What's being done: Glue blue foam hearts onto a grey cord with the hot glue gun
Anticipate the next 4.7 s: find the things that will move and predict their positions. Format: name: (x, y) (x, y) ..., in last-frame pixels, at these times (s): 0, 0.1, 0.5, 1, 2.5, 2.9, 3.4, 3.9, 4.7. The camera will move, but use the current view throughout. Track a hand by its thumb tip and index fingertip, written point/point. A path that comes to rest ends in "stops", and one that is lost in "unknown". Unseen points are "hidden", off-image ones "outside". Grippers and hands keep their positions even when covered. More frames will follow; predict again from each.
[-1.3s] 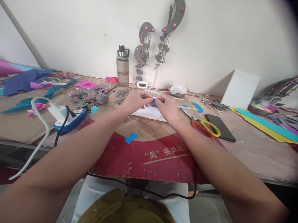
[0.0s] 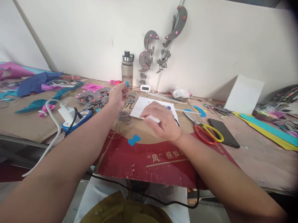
blue hot glue gun: (161, 108) (161, 108) (163, 109) (168, 95) (158, 97) (158, 97) (164, 101) (157, 107) (157, 107)
small blue foam heart: (127, 84) (129, 84) (144, 103) (145, 102) (144, 96) (144, 97) (143, 95) (147, 96) (154, 99)
thin grey cord: (119, 123) (118, 125) (130, 121) (131, 121) (133, 117) (133, 118) (138, 106) (150, 105) (162, 119)
left hand: (127, 84)/(126, 85) (129, 84)/(127, 86) (144, 101)/(143, 102) (145, 101)/(143, 102) (144, 96)/(142, 98) (143, 96)/(142, 97) (143, 95)/(141, 97) (150, 98)/(150, 99) (153, 99)/(153, 101)
right hand: (146, 117)/(143, 118) (155, 106)/(152, 108) (165, 115)/(168, 116) (166, 107)/(165, 102) (157, 106)/(157, 102) (156, 107)/(157, 103) (163, 108)/(164, 109) (156, 104)/(160, 102) (158, 99)/(160, 103)

